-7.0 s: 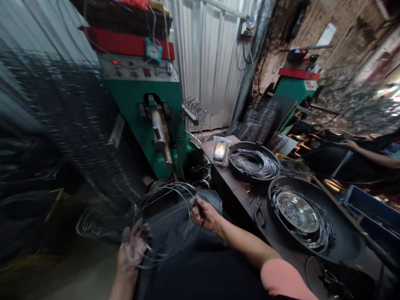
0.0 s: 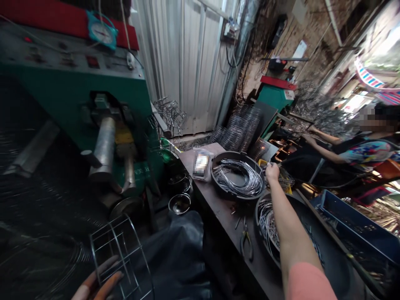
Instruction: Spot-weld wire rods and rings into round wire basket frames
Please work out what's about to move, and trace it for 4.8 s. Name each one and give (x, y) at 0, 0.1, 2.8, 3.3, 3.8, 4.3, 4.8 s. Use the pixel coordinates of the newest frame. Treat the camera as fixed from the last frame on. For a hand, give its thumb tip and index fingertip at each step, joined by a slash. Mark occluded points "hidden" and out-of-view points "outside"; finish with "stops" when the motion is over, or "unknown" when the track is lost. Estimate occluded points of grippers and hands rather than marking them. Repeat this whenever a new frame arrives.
round wire basket frame: hidden hidden (102, 227) (99, 226) (104, 221) stops
bent wire handle rods: (265, 163) (268, 160) (147, 193) (136, 197) (140, 194) (141, 191) (140, 191)
right hand: (268, 162)/(268, 163) (272, 159)/(272, 161) (162, 184)/(161, 184) (149, 185)/(148, 187) (150, 183)/(150, 185) (150, 180)/(150, 182) (150, 180)/(150, 181)

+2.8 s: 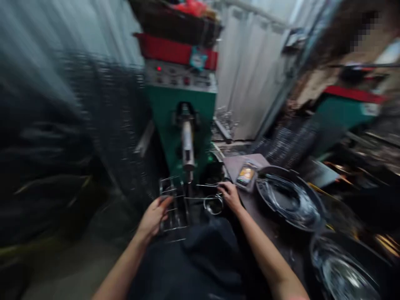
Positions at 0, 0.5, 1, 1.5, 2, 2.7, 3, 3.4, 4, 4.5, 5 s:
round wire basket frame: (173, 208) (172, 207) (175, 204) (175, 202) (175, 203) (175, 204) (175, 201) (174, 199) (177, 195) (176, 196) (164, 226)
bent wire handle rods: (203, 191) (195, 191) (197, 190) (197, 187) (197, 187) (199, 187) (201, 183) (193, 183) (194, 179) (193, 178) (195, 190)
left hand: (169, 199)/(168, 200) (172, 196)/(171, 197) (175, 193)/(174, 195) (175, 189)/(174, 191) (176, 188)/(174, 190) (176, 187)/(173, 190) (175, 187)/(171, 190) (174, 187)/(172, 189) (175, 182)/(173, 184) (176, 180)/(173, 182) (160, 206)/(158, 210)
right hand: (215, 186)/(214, 186) (205, 184)/(204, 186) (206, 182)/(205, 184) (206, 180)/(204, 181) (206, 180)/(205, 181) (226, 192)/(223, 188) (211, 190)/(210, 190) (197, 186)/(197, 187) (197, 180)/(198, 181) (197, 178)/(197, 180) (185, 245)/(181, 230)

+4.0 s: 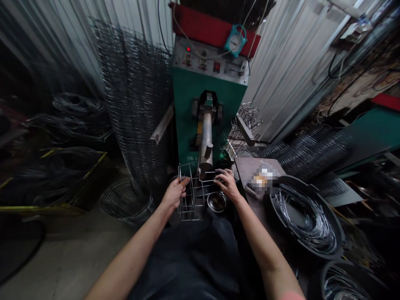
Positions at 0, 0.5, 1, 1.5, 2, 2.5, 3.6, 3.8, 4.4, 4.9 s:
round wire basket frame: (191, 193) (190, 193) (176, 223) (185, 249) (168, 249) (171, 227) (188, 199) stops
bent wire handle rods: (210, 178) (209, 177) (211, 192) (237, 248) (220, 260) (204, 227) (209, 190) (210, 189) (211, 189) (214, 189)
left hand: (192, 179)/(189, 179) (192, 176)/(189, 177) (175, 202)/(171, 205) outside/(165, 258) (161, 299)/(159, 270) (161, 235)/(162, 226) (182, 190)/(184, 191) (183, 189)/(185, 190) stops
right hand: (214, 180)/(214, 180) (214, 178)/(213, 180) (195, 249)/(193, 232) (213, 214)/(205, 220) (211, 187)/(207, 195) (215, 218)/(213, 218) (215, 182)/(215, 185) (216, 181)/(216, 184) (217, 185)/(217, 181) (218, 195)/(221, 197)

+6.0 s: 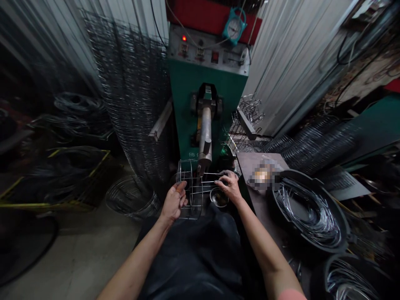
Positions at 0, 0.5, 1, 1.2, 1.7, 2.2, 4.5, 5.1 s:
round wire basket frame: (190, 190) (190, 187) (190, 188) (191, 188) (179, 200) (195, 251) hidden (194, 262)
bent wire handle rods: (211, 178) (211, 174) (211, 173) (212, 173) (216, 193) (159, 222) hidden (202, 177)
left hand: (187, 182)/(184, 186) (186, 178)/(185, 181) (187, 181)/(188, 176) (188, 180)/(188, 177) (168, 200)/(166, 202) (144, 212)/(140, 192) unknown
right hand: (215, 180)/(217, 183) (215, 175)/(217, 179) (214, 174)/(218, 178) (214, 175)/(218, 177) (226, 199)/(227, 189) (196, 224)/(200, 214) unknown

